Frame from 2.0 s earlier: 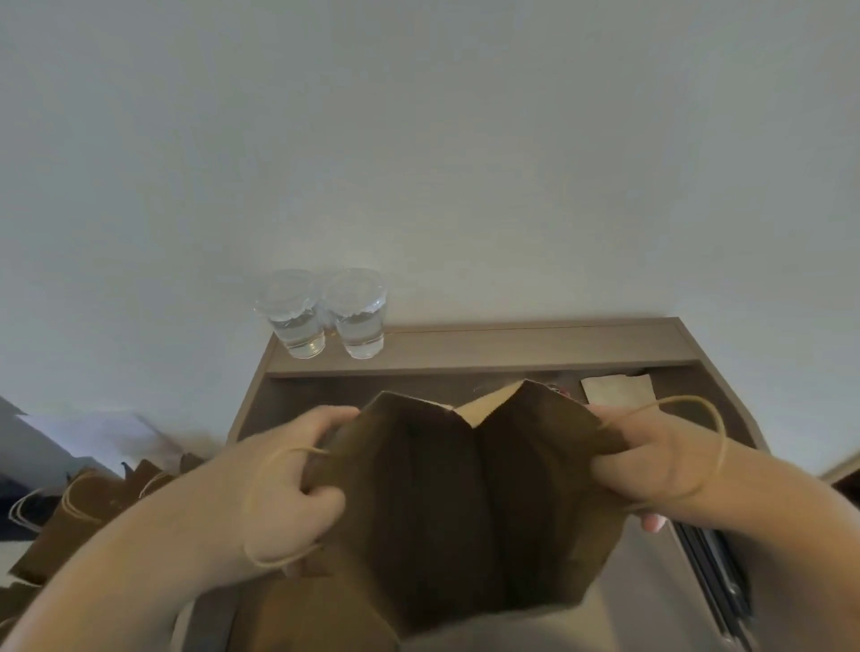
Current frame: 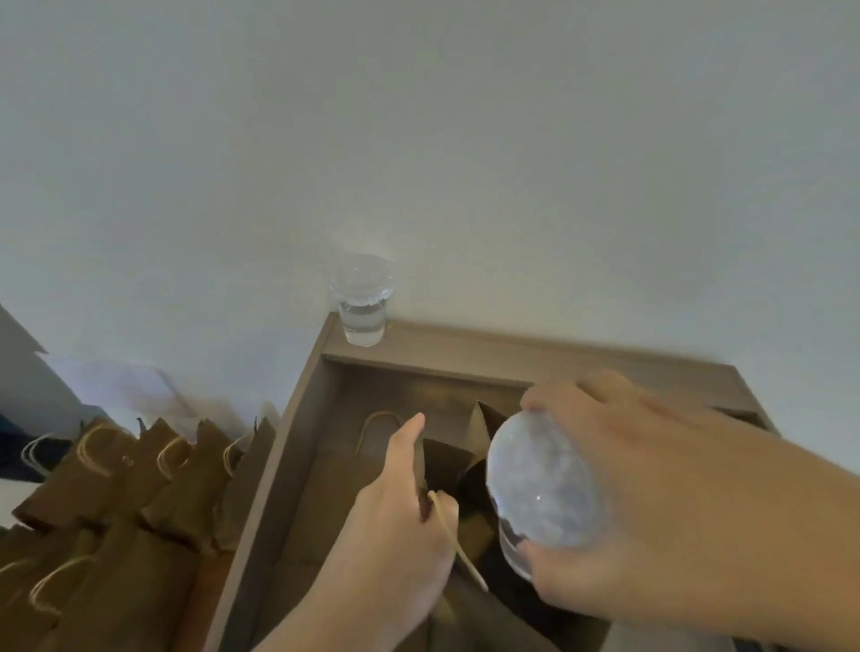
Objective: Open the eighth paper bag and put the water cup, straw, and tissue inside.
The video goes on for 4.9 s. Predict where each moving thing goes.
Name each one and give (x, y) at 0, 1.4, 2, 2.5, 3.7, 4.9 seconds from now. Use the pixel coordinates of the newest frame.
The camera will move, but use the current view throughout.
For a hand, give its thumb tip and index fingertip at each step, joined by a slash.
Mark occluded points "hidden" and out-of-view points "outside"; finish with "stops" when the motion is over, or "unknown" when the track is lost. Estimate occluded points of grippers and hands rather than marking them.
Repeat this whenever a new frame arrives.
brown paper bag: (504, 565) (558, 548) (558, 551) (552, 557) (562, 536) (556, 539)
clear lidded water cup: (542, 491) (516, 555) stops
wrapped black straw: hidden (721, 546) (721, 540) outside hidden hidden
white paper tissue: (687, 451) (687, 451) (687, 451) (687, 451) (667, 441) (703, 465)
left hand: (448, 481)/(428, 407) (480, 525)/(513, 491) (486, 515)/(505, 492) (480, 513)/(499, 484) (499, 497)/(514, 449) (483, 503)/(488, 460)
right hand: (492, 527)/(503, 417) (703, 580)/(712, 597) (715, 587)/(718, 595) outside (651, 465)/(657, 455) (698, 444)/(683, 436)

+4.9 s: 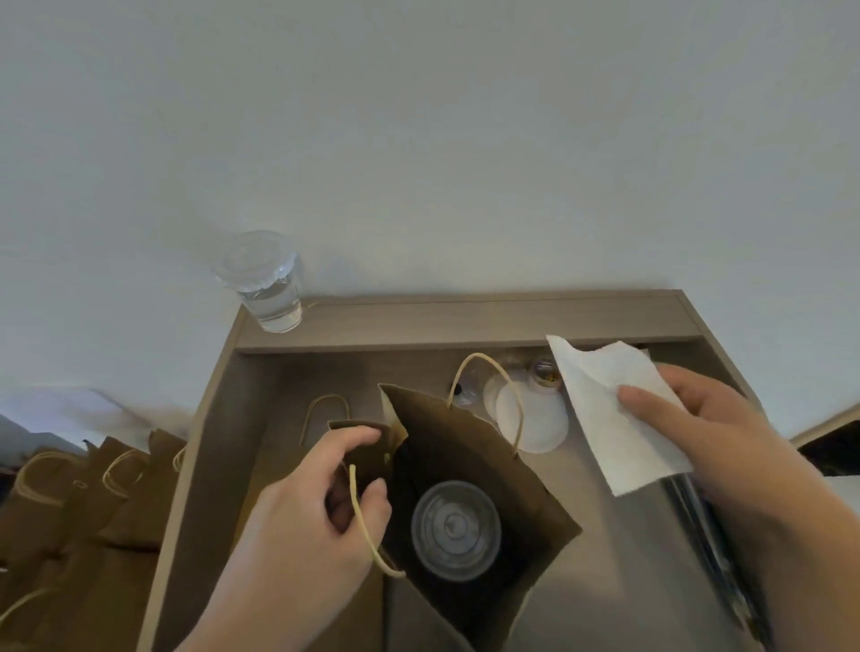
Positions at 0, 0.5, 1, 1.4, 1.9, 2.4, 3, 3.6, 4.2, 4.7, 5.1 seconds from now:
brown paper bag: (464, 518) (421, 580) (393, 594) (393, 627) (416, 596) (427, 609) (410, 591) (451, 514) (459, 520) (481, 471) (515, 540)
clear lidded water cup: (456, 531) (456, 531) (456, 531) hidden hidden hidden hidden (462, 487) (465, 518) (490, 528) (513, 538)
white paper tissue: (618, 413) (430, 489) (478, 504) (468, 466) (425, 511) (462, 525) (413, 549) (474, 511) hidden hidden hidden
left hand: (387, 492)/(384, 445) (368, 499)/(365, 453) (355, 495)/(362, 456) (383, 532)/(405, 482) (403, 531)/(407, 495) (413, 519)/(426, 478) (374, 496)/(383, 450) (357, 523)/(373, 508) (405, 588)/(399, 548) (437, 556)/(418, 542) unknown
right hand: (611, 391)/(602, 382) (463, 488)/(464, 497) (500, 438)/(496, 483) (498, 442)/(461, 418) (394, 518)/(431, 437) (477, 486)/(485, 524) (427, 500)/(414, 456) (470, 627)/(499, 562) (525, 624)/(518, 584) (550, 574)/(552, 558) (567, 618)/(575, 581)

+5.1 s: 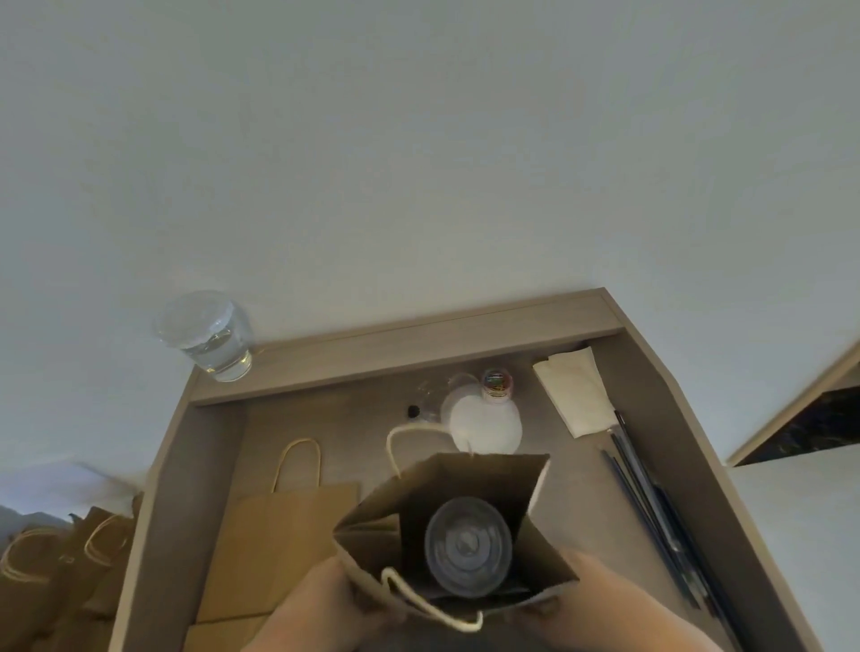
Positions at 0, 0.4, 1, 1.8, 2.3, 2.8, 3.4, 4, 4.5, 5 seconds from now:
brown paper bag: (454, 544) (442, 549) (448, 543) (456, 495) (454, 500) (450, 517) (436, 549) (436, 549) (436, 549) (457, 555)
clear lidded water cup: (468, 546) (462, 541) hidden hidden (464, 529) (464, 529) (464, 529) (464, 529) (464, 529) hidden
small green paper clip: hidden hidden hidden hidden hidden hidden (414, 394) (408, 408) (417, 406) (435, 483)
right hand: (506, 613)/(517, 577) (510, 595)/(501, 565) (511, 541)/(498, 497) (506, 378)/(496, 370) (498, 379)/(495, 387) (503, 378)/(495, 380) (425, 395)/(422, 396) (416, 412)/(403, 397) (431, 403)/(431, 407) (435, 467)/(442, 471)

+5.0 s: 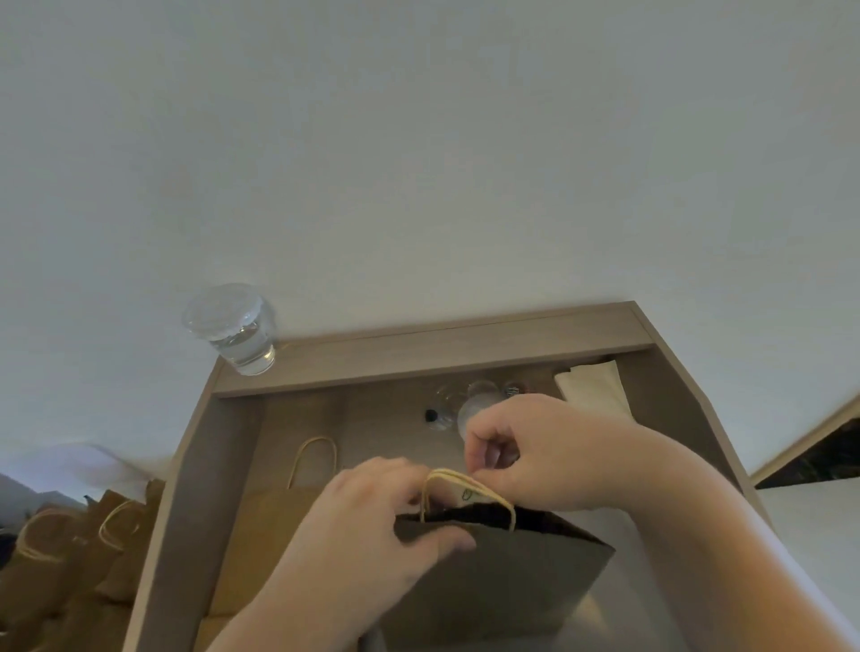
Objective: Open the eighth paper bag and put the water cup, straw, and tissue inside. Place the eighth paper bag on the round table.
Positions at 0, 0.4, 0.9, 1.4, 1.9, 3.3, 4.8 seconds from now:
brown paper bag: (490, 571) (479, 581) (466, 592) (466, 583) (480, 561) hidden outside
left hand: (481, 545)/(465, 492) (471, 525)/(471, 518) (464, 531)/(460, 520) (437, 527)/(442, 508) (403, 518)/(422, 510) unknown
right hand: (468, 478)/(475, 483) (459, 505)/(478, 511) (453, 508)/(461, 506) (447, 505)/(470, 513) (550, 541)/(531, 488) unknown

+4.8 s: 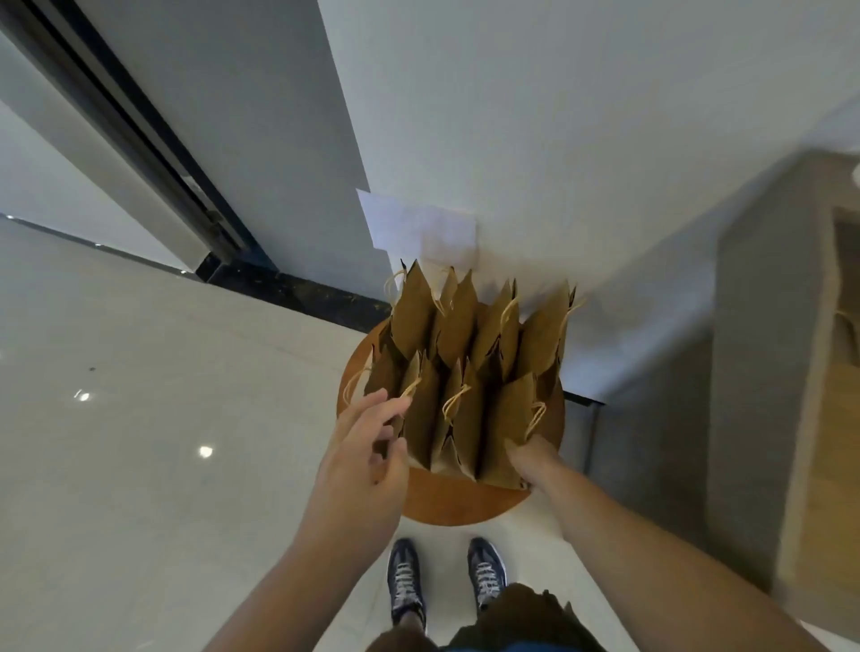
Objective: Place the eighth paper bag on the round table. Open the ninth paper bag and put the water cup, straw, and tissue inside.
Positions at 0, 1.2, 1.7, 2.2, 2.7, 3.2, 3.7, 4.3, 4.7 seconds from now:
brown paper bag: (511, 428) (666, 427) stops
brown paper bag: (833, 497) (833, 497) (857, 478) outside outside outside outside outside outside
left hand: (402, 440)/(414, 401) outside outside outside outside outside outside outside outside
right hand: (504, 441)/(515, 443) outside outside outside outside outside outside outside outside

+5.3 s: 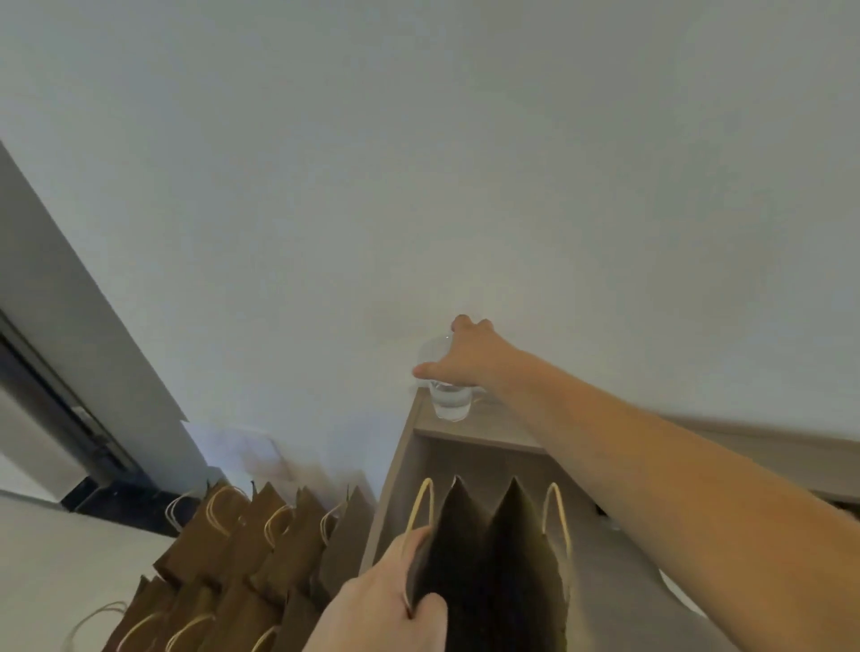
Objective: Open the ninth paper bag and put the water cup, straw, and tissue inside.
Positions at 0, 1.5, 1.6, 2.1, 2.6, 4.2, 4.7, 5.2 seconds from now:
brown paper bag: (490, 571) outside outside outside outside outside outside (661, 642)
clear lidded water cup: (450, 382) (690, 607) (668, 619) (596, 640) (623, 645) stops
left hand: (443, 565)/(450, 505) (588, 585)/(604, 527) (615, 598)/(621, 530) (610, 636)/(608, 535) (592, 597)/(600, 539) (611, 617)/(603, 542) (601, 615)/(590, 537) (602, 612)/(626, 545)
right hand: (412, 371)/(454, 331) outside/(658, 540) outside/(642, 548) outside/(585, 576) outside unknown

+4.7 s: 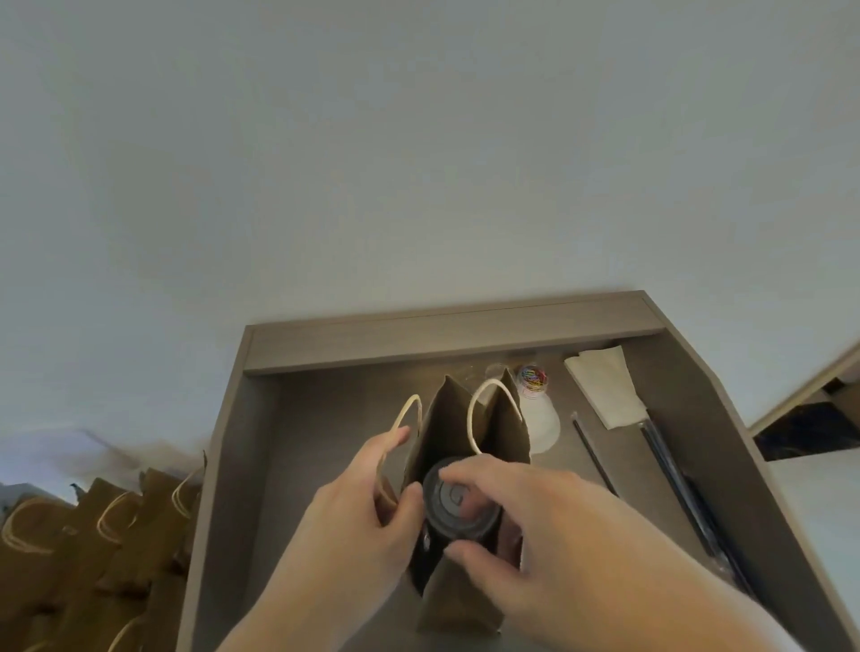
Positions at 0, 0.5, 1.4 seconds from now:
brown paper bag: (466, 504) (471, 484) (486, 454)
wrapped black straw: (597, 460) (601, 453) (645, 471)
left hand: (422, 482)/(409, 420) (426, 478)/(437, 416) (441, 488)/(464, 402)
right hand: (439, 552)/(425, 462) (579, 473)/(570, 472) (601, 359)/(605, 367)

